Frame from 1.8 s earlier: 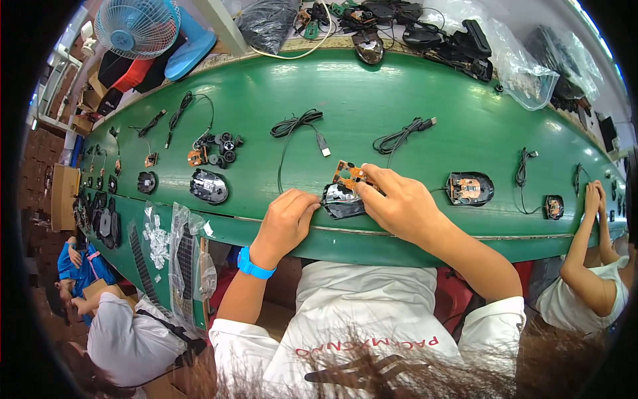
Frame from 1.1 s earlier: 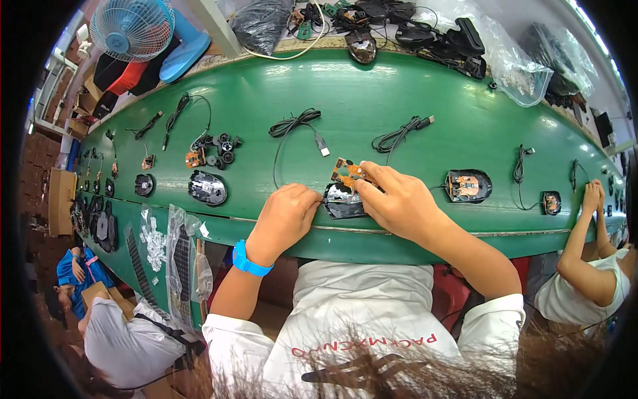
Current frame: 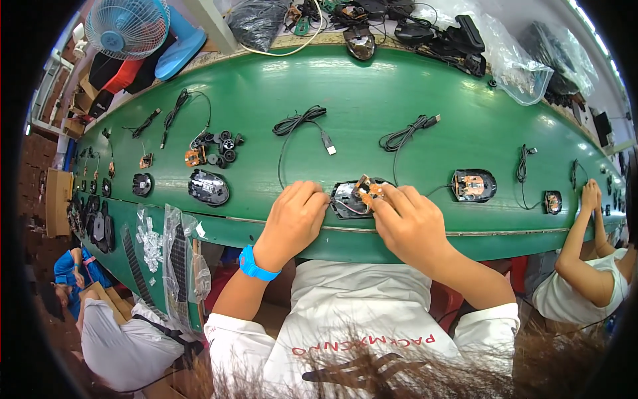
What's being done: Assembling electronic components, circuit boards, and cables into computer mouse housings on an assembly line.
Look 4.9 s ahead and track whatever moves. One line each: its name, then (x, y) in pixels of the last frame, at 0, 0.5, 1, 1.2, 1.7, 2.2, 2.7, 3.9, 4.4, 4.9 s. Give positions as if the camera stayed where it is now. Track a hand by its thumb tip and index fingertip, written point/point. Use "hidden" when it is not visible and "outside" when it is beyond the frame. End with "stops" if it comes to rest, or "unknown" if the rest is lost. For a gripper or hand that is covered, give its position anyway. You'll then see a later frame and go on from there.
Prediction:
orange circuit board with USB cable: (369, 190) (363, 192) (364, 196) (363, 198) (364, 202) (364, 202) (366, 204) (368, 205) (367, 206) (369, 211)
black mouse base shell: (353, 200) (358, 201) (360, 202) (362, 203) (365, 206) (367, 204) (369, 206) (372, 207) stops
left hand: (322, 209)/(324, 202) (335, 230)/(347, 210) (338, 235)/(352, 213) (341, 236)/(355, 213) (340, 239)/(358, 216) (335, 243)/(354, 223) (337, 246)/(355, 226) (334, 221)/(349, 206) (350, 228)/(353, 210) (356, 231)/(355, 214)
right hand: (380, 216)/(377, 202) (381, 211)/(372, 197) (383, 213)/(370, 200) (384, 214)/(368, 203) (385, 218)/(367, 207) (385, 218)/(368, 207) (384, 221)/(371, 210) (387, 233)/(375, 211) (380, 227)/(373, 213) (383, 230)/(376, 216)

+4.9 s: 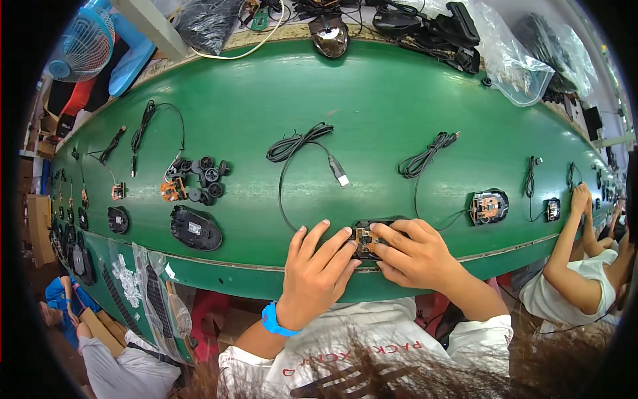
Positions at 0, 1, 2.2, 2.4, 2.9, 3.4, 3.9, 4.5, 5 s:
left hand: (354, 263)/(352, 245) (346, 267)/(348, 248) (347, 262)/(350, 250) (346, 264)/(350, 250) (347, 268)/(361, 248) (335, 271)/(350, 252) (332, 274)/(348, 254) stops
right hand: (384, 259)/(377, 246) (386, 260)/(379, 245) (388, 265)/(377, 248) (389, 267)/(377, 249) (387, 271)/(374, 248) (401, 272)/(397, 253) (400, 274)/(396, 257) (391, 282)/(388, 265) (383, 284)/(382, 267)

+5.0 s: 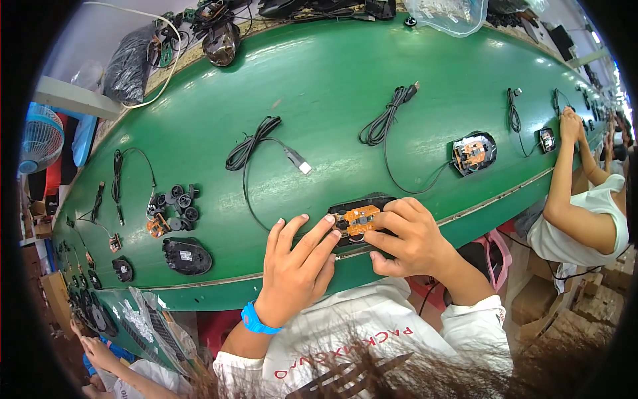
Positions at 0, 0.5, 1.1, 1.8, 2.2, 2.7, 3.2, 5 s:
orange circuit board with USB cable: (358, 219) (358, 219) (359, 218) (356, 220) (357, 221) (357, 222) (352, 221) (379, 208)
black mouse base shell: (363, 217) (364, 218) (364, 217) (360, 220) (361, 221) (359, 222) (355, 220) (387, 208)
left hand: (325, 257)/(336, 233) (324, 257)/(335, 232) (326, 255)/(335, 232) (311, 262)/(321, 241) (252, 277)/(254, 270) (248, 273)/(251, 270) (241, 278)/(243, 275) (247, 278)/(244, 278)
right hand: (377, 252)/(370, 238) (381, 241)/(375, 222) (375, 236)/(374, 222) (392, 221)/(383, 206) (391, 223)/(380, 209) (385, 221)/(376, 210) (375, 220)/(365, 211) (419, 2)/outside

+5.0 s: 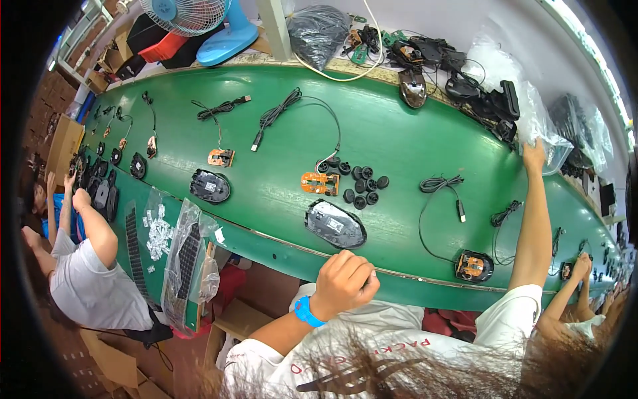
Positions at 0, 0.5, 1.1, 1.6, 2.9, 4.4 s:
orange circuit board with USB cable: (320, 184) (320, 184) (326, 181) (323, 175) (264, 159) hidden
bunch of black scroll wheels: (361, 185) (361, 185) (361, 185) (359, 189) (320, 151) hidden
left hand: (368, 271)/(369, 270) (317, 222)/(321, 211) (319, 195)/(322, 177) (322, 190)/(318, 179) (278, 185)/(273, 170) (285, 152)/(276, 147)
right hand: (528, 140)/(532, 134) (514, 172)/(516, 153) (370, 209)/(365, 163) (350, 203)/(339, 160) (309, 175)/(311, 162) (466, 159)/(471, 162)

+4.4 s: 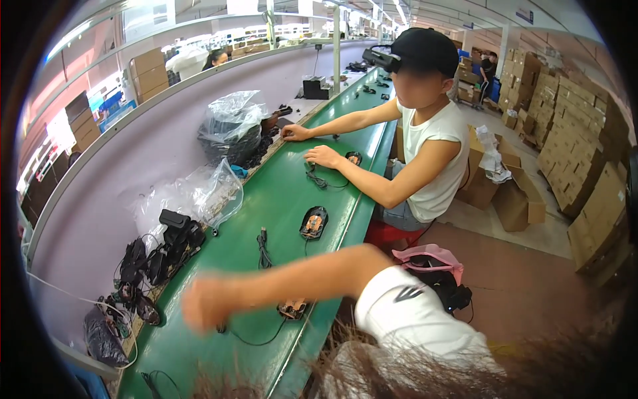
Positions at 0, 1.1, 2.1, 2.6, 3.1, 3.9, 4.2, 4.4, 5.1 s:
orange circuit board with USB cable: hidden hidden outside outside outside outside outside (212, 398) (228, 362)
black mouse base shell: outside outside outside outside outside outside (247, 384) (242, 383) (241, 382)
bunch of black scroll wheels: hidden (293, 177) (280, 186) stops
single black scroll wheel: hidden hidden (199, 381) (211, 297) (291, 182) (276, 220) stops
right hand: (198, 306)/(201, 301) (298, 157)/(292, 164) (216, 361)/(196, 359) (220, 304)/(202, 297) (283, 192)/(281, 177) (248, 361)/(233, 359) (260, 376)/(243, 372) (245, 385)/(224, 374) (227, 356)/(208, 355)

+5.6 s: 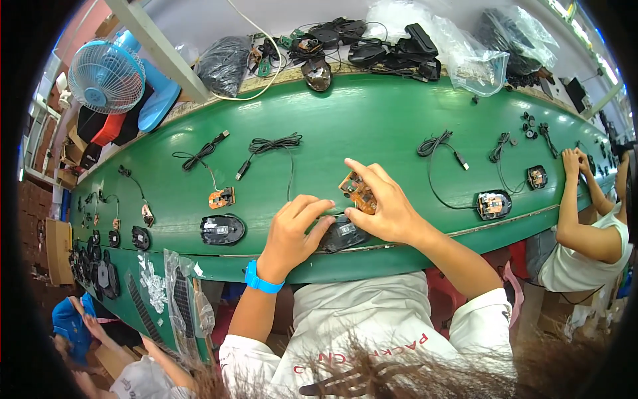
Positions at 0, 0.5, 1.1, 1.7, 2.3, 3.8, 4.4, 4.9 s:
orange circuit board with USB cable: (359, 193) (361, 206) (351, 221) (357, 228) (362, 229) (355, 224) (353, 225) (350, 227)
left hand: (328, 218)/(327, 209) (310, 240)/(308, 235) (317, 243)/(314, 241) (317, 244)/(315, 241) (321, 242)/(318, 240) (348, 267)/(345, 242) (327, 262)/(329, 241) (318, 252)/(326, 237)
right hand: (353, 208)/(348, 158) (368, 220)/(355, 176) (363, 231)/(345, 194) (365, 240)/(351, 203) (368, 245)/(358, 204) (371, 237)/(359, 225) stops

